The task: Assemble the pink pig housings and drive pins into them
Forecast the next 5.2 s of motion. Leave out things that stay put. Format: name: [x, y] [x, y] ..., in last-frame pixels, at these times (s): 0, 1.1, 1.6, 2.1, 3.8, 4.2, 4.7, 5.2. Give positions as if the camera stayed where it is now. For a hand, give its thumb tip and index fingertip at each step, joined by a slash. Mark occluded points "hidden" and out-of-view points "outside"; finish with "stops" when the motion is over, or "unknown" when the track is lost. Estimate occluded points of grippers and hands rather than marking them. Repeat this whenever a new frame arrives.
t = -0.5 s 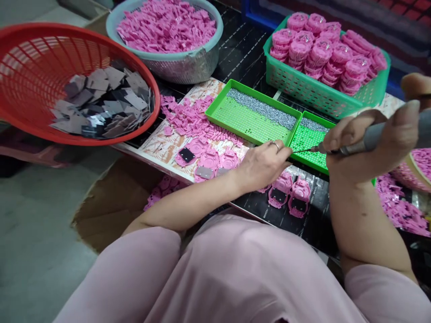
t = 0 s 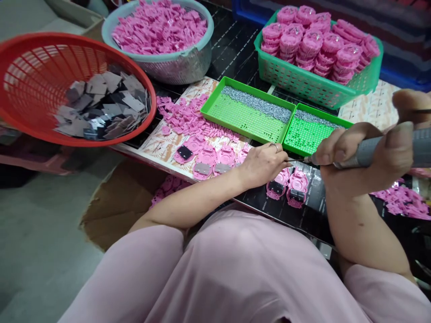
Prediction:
grey electric screwdriver: [377, 151] [392, 157] [399, 173] [407, 191] stops
left hand: [290, 164]/[281, 161] [293, 205]/[298, 184] [297, 207]/[301, 183] [228, 183]/[233, 160] [199, 156]/[206, 150] stops
right hand: [402, 122]/[366, 117] [332, 153]/[337, 149] unknown

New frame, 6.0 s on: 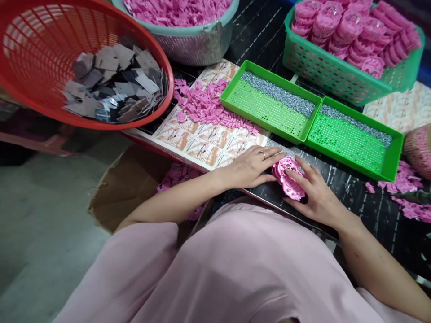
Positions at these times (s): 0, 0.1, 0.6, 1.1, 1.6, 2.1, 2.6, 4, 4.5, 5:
pink pig housing: hidden hidden hidden hidden [296, 182] [282, 178] hidden [257, 156] stops
pink pig housing: hidden hidden hidden hidden hidden hidden [278, 174] hidden hidden [279, 165]
pink pig housing: [291, 178] [291, 178] [293, 178] [299, 174] [332, 187] [327, 185] [298, 185] [317, 193] [335, 202] [353, 211]
left hand: [277, 179]/[285, 156] [278, 178]/[287, 157] [281, 178]/[292, 150] [279, 184]/[294, 147] [288, 192]/[300, 169] [276, 175]/[289, 175] [271, 166]/[284, 163] [288, 191]/[295, 193] [297, 189]/[305, 183] [307, 201]/[317, 180]
right hand: [289, 198]/[286, 170] [284, 205]/[288, 168] [285, 191]/[295, 158] [292, 184]/[297, 157] [326, 195]/[333, 171] [323, 196]/[334, 168] [311, 188]/[290, 168] [327, 188]/[307, 181] [348, 198]/[325, 188] [371, 211]/[344, 197]

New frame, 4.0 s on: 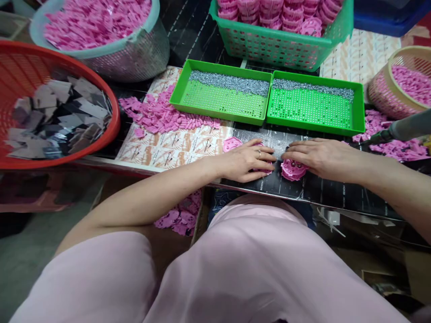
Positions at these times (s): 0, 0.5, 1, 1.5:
pink pig housing: hidden [285, 161] [281, 163] [276, 158]
pink pig housing: [294, 167] [313, 170] [339, 173] [337, 182]
left hand: [265, 173]/[273, 174] [271, 169]/[279, 161] [287, 178]/[293, 155] [302, 179]/[310, 162]
right hand: [301, 160]/[282, 159] [324, 162]/[301, 160] [349, 168]/[322, 163] [345, 176]/[321, 174]

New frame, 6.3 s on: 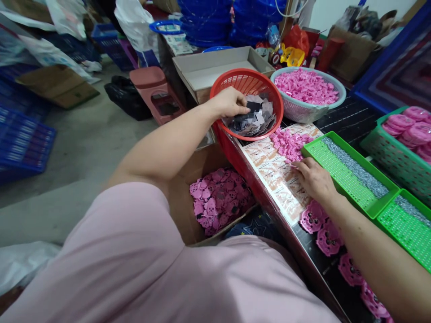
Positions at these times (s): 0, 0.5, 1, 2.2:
small dark reflective plate: [252, 106] [328, 174] outside outside
small dark reflective plate: hidden [309, 179] [343, 207] [381, 283]
left hand: [248, 113]/[246, 112] [318, 177]/[313, 176] [361, 211]/[355, 209] [397, 293]/[407, 292]
right hand: [295, 168]/[293, 165] [326, 180]/[327, 176] outside outside

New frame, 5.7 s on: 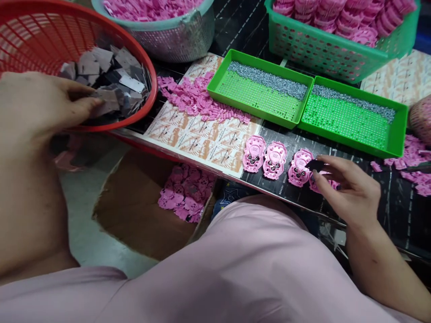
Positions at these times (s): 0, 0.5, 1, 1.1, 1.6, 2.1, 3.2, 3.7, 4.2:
grey electric screwdriver: [422, 167] hidden hidden hidden hidden hidden hidden outside outside
small dark reflective plate: [317, 166] hidden hidden hidden [318, 182] [318, 182] [318, 182] hidden hidden
small grey plate: hidden hidden hidden hidden [301, 148] [268, 162] [272, 164] stops
small grey plate: hidden hidden hidden [127, 93] [254, 160] [253, 165] [257, 162] [256, 158] [256, 158]

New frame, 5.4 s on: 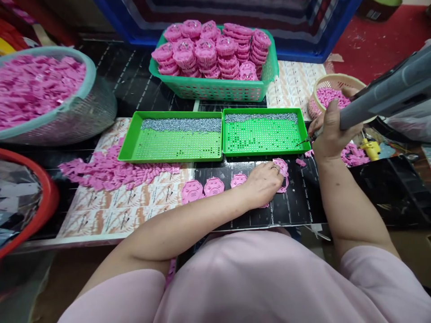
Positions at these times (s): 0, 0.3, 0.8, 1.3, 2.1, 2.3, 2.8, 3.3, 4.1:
grey electric screwdriver: [385, 93] [380, 95] [365, 160] [361, 165] [362, 163] [380, 141] [372, 98] [365, 141] [364, 182]
left hand: [279, 184]/[275, 183] [279, 184]/[275, 183] [279, 184]/[276, 181] [278, 181]/[276, 181] [278, 184]/[275, 183] [279, 183]/[275, 182] [279, 183]/[275, 182] [283, 192]/[276, 181] [284, 192]/[276, 180]
right hand: [334, 100]/[346, 95] [327, 104]/[335, 101] [357, 138]/[350, 137] [333, 156]/[338, 141] [314, 159]/[317, 145] [360, 121]/[351, 121] [333, 101]/[345, 100] [378, 118]/[350, 139] [331, 173]/[322, 184]

